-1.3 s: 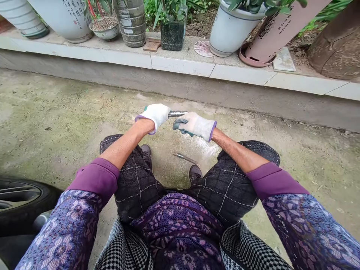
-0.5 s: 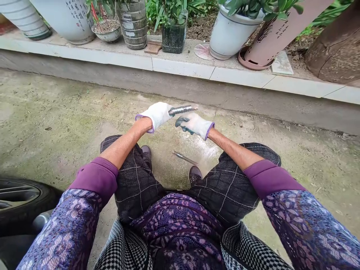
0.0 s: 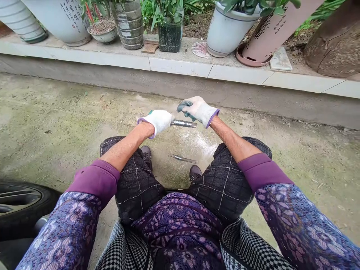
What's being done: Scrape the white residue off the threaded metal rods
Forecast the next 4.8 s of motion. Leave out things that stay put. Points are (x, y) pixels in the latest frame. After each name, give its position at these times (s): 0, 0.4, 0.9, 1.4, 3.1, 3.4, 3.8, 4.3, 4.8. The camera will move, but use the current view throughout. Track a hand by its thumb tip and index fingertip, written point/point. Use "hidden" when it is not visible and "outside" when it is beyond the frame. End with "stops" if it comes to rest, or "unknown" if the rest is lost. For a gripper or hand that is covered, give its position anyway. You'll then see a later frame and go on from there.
threaded metal rod: (173, 122) (172, 112) (174, 121) (172, 110) (174, 120) (170, 111) (173, 123) (169, 110) (174, 121)
left hand: (168, 122)/(167, 123) (173, 118)/(170, 118) (166, 122)/(167, 122) (172, 115)/(169, 116) (170, 122)/(170, 122) (167, 114)/(165, 115) (165, 122)/(166, 123) (166, 113)/(165, 114) (167, 122)/(168, 123)
right hand: (182, 111)/(178, 112) (180, 121)/(177, 122) (180, 113)/(178, 114) (179, 122)/(176, 124) (180, 117)/(179, 118) (175, 126)/(172, 127) (181, 114)/(177, 115) (177, 124)/(174, 124) (183, 112)/(180, 112)

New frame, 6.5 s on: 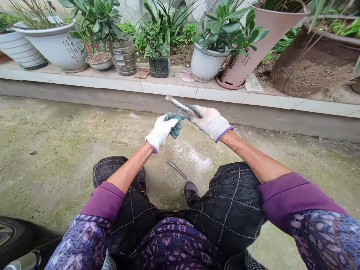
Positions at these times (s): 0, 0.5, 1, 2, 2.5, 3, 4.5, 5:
threaded metal rod: (189, 111) (189, 115) (185, 121) (178, 132) (182, 138) (185, 145) (185, 133) (181, 147)
left hand: (181, 120)/(184, 117) (175, 132)/(180, 132) (177, 146)/(180, 148) (167, 133)/(174, 131) (170, 148)/(175, 149) (172, 150)/(175, 150) (176, 146)/(180, 145) (169, 147)/(173, 148)
right hand: (190, 119)/(187, 112) (186, 124)/(187, 125) unknown

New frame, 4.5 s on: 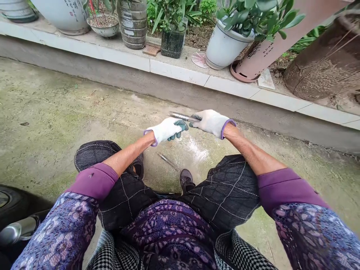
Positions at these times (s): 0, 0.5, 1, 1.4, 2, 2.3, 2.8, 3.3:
threaded metal rod: (192, 119) (189, 133) (190, 124) (191, 117) (206, 123) (207, 124) (209, 127) (210, 122)
left hand: (183, 131)/(186, 131) (174, 132)/(178, 133) (182, 124)/(183, 127) (183, 120)/(182, 123) (191, 122)/(191, 125) (199, 144)/(203, 147) (198, 128)/(197, 131) (197, 123)/(197, 125)
right hand: (191, 126)/(192, 126) (191, 143)/(190, 141) unknown

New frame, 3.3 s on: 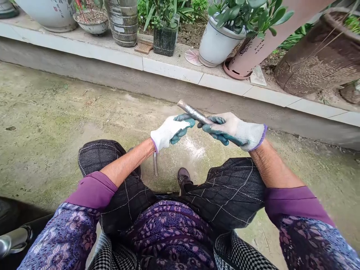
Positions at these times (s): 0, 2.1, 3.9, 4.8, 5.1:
threaded metal rod: (206, 121) (193, 127) (197, 121) (195, 125) (193, 119)
left hand: (193, 123)/(193, 124) (182, 132)/(182, 134) (184, 135)/(187, 138) (183, 131)/(184, 135) (180, 128)/(184, 129)
right hand: (200, 130)/(201, 129) (194, 133)/(196, 134) (195, 128)/(196, 127) (194, 132)/(194, 130) (193, 129)/(190, 126)

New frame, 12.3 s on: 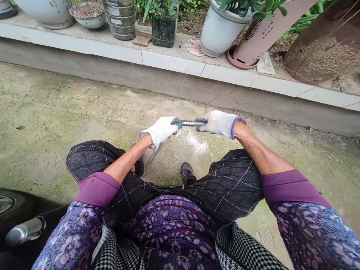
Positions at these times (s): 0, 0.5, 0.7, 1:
threaded metal rod: hidden (195, 121) (195, 135) (199, 118)

